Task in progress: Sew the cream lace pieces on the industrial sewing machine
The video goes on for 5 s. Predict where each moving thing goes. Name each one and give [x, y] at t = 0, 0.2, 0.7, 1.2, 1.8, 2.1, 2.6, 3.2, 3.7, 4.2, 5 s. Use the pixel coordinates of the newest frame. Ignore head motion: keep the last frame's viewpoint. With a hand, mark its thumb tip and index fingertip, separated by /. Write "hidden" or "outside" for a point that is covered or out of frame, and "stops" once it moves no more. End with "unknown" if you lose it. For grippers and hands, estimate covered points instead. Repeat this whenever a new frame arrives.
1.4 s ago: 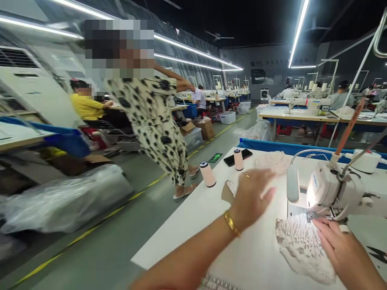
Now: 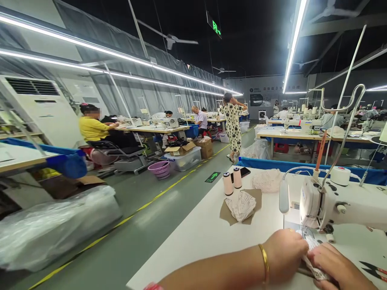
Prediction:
cream lace piece: [310, 251] [313, 253] [310, 237] [310, 239] [310, 241] [310, 245] [309, 240] [309, 236] [310, 234] [308, 239] [306, 233]
left hand: [299, 261]/[299, 260] [302, 255]/[306, 251] [297, 243]/[301, 249] [309, 253]/[305, 251] [316, 256]/[311, 258] [307, 268]/[308, 278] [306, 259]/[309, 271] [305, 251]/[305, 256] [309, 244]/[305, 254] [305, 266]/[303, 270] [300, 250]/[306, 259]
right hand: [320, 277]/[312, 266] [320, 264]/[315, 268] [323, 240]/[318, 245] [321, 237]/[319, 248] [320, 242]/[317, 253] [313, 269]/[319, 282] [314, 259]/[317, 271] [316, 251]/[314, 258] [316, 243]/[312, 248] [318, 263]/[314, 272] [320, 254]/[312, 258]

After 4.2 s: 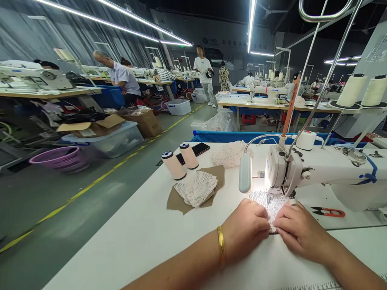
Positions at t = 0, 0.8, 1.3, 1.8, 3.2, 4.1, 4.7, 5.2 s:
cream lace piece: [272, 206] [270, 202] [268, 198] [266, 195] [277, 229] [275, 230] [272, 223] [271, 209]
left hand: [268, 231]/[266, 235] [264, 219]/[270, 225] [264, 212]/[268, 218] [266, 207]/[266, 213] [261, 220]/[264, 225] [267, 220]/[270, 225] [267, 215]/[269, 219] [265, 227]/[270, 234]
right hand: [279, 226]/[276, 233] [281, 216]/[274, 221] [283, 212]/[276, 218] [281, 209]/[273, 207] [291, 213]/[286, 220] [285, 222]/[273, 226] [284, 216]/[272, 220] [286, 224]/[272, 227]

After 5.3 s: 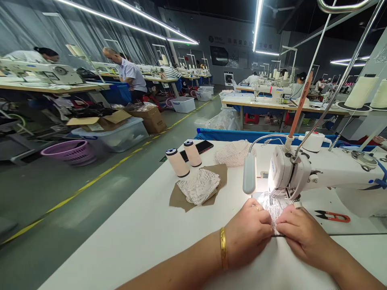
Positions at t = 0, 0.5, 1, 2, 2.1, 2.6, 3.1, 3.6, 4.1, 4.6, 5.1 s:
cream lace piece: [274, 209] [272, 203] [268, 195] [254, 228] [254, 227] [259, 241] [267, 241] [268, 244] stops
left hand: [268, 232]/[272, 239] [267, 220]/[269, 228] [266, 206]/[267, 212] [257, 208]/[258, 209] [253, 210]/[252, 211] [257, 223]/[261, 218] [272, 220]/[262, 228] [275, 222]/[271, 227] [276, 222]/[275, 223] [275, 224]/[278, 222] [276, 223]/[273, 227]
right hand: [288, 230]/[275, 235] [286, 223]/[273, 226] [287, 213]/[273, 208] [269, 234]/[255, 226] [267, 237]/[255, 231] [274, 227]/[280, 239] [278, 219]/[275, 218] [278, 220]/[279, 227] stops

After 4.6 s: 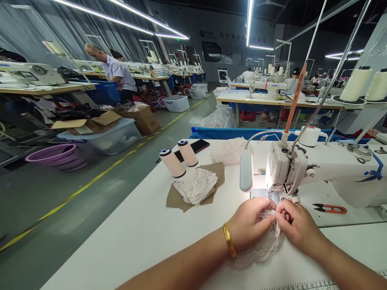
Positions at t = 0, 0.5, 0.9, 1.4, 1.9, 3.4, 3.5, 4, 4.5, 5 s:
cream lace piece: [268, 239] [268, 239] [268, 237] [269, 226] [271, 216] [267, 208] [267, 207] [268, 201] [268, 202] [267, 204]
left hand: [274, 219]/[277, 217] [275, 219]/[272, 223] [267, 212]/[265, 220] [264, 209]/[266, 215] [269, 213]/[267, 218] [275, 240]/[261, 223] [267, 235]/[261, 224] [265, 207]/[267, 206] [269, 205]/[268, 208] [265, 222]/[269, 232]
right hand: [277, 214]/[278, 221] [277, 214]/[280, 221] [278, 210]/[282, 219] [278, 209]/[276, 218] [282, 210]/[275, 219] [280, 209]/[270, 205] [278, 210]/[273, 215] [276, 202]/[275, 208] [275, 203]/[275, 211] [282, 217]/[277, 223]

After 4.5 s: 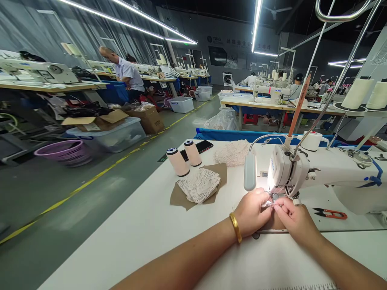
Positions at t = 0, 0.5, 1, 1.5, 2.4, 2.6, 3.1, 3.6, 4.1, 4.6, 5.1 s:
cream lace piece: [269, 204] [268, 206] [266, 201] [265, 202] [264, 192] [263, 206] [274, 209] [277, 213] [277, 211] [276, 206] [273, 198]
left hand: [269, 207]/[268, 210] [265, 223]/[270, 234] [266, 215]/[269, 222] [269, 217]/[270, 226] [267, 207]/[268, 207] [262, 199]/[259, 207] [263, 211]/[265, 217] [268, 217]/[270, 223] [269, 217]/[271, 220] [269, 220]/[272, 224] [266, 211]/[269, 215]
right hand: [276, 206]/[276, 213] [283, 219]/[277, 226] [283, 213]/[273, 211] [284, 216]/[273, 217] [279, 211]/[270, 207] [269, 224]/[267, 224] [280, 218]/[274, 220] [284, 217]/[278, 221] [285, 213]/[278, 218] [283, 217]/[273, 222] [286, 214]/[272, 213]

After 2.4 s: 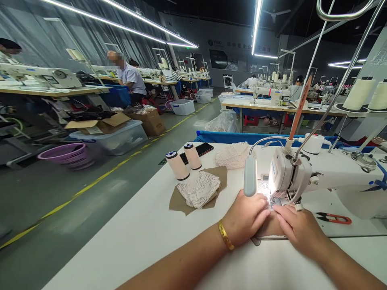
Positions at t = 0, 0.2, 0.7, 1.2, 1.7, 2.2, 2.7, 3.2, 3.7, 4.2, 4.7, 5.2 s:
cream lace piece: [265, 196] [265, 211] [276, 214] [279, 217] [278, 216] [277, 210] [275, 201] [269, 192] [262, 180] [250, 167] [241, 157] [233, 155]
cream lace piece: [200, 188] [200, 188] [200, 188] [200, 188] [200, 188] [200, 188] [200, 188] [200, 188] [200, 188] [203, 188] [207, 188] [211, 187]
left hand: [268, 211]/[269, 211] [263, 204]/[260, 211] [264, 215]/[266, 222] [270, 222]/[272, 228] [270, 222]/[272, 225] [271, 225]/[274, 229] [268, 215]/[271, 220] [268, 194]/[266, 194] [268, 171]/[264, 174] unknown
right hand: [281, 216]/[271, 211] [271, 229]/[269, 230] [283, 223]/[276, 225] [286, 222]/[280, 226] [287, 218]/[280, 223] [285, 222]/[275, 227] [288, 218]/[274, 217] [287, 214]/[274, 204] [287, 213]/[275, 212] [282, 215]/[271, 212] [282, 217]/[271, 210] [281, 221]/[274, 214]

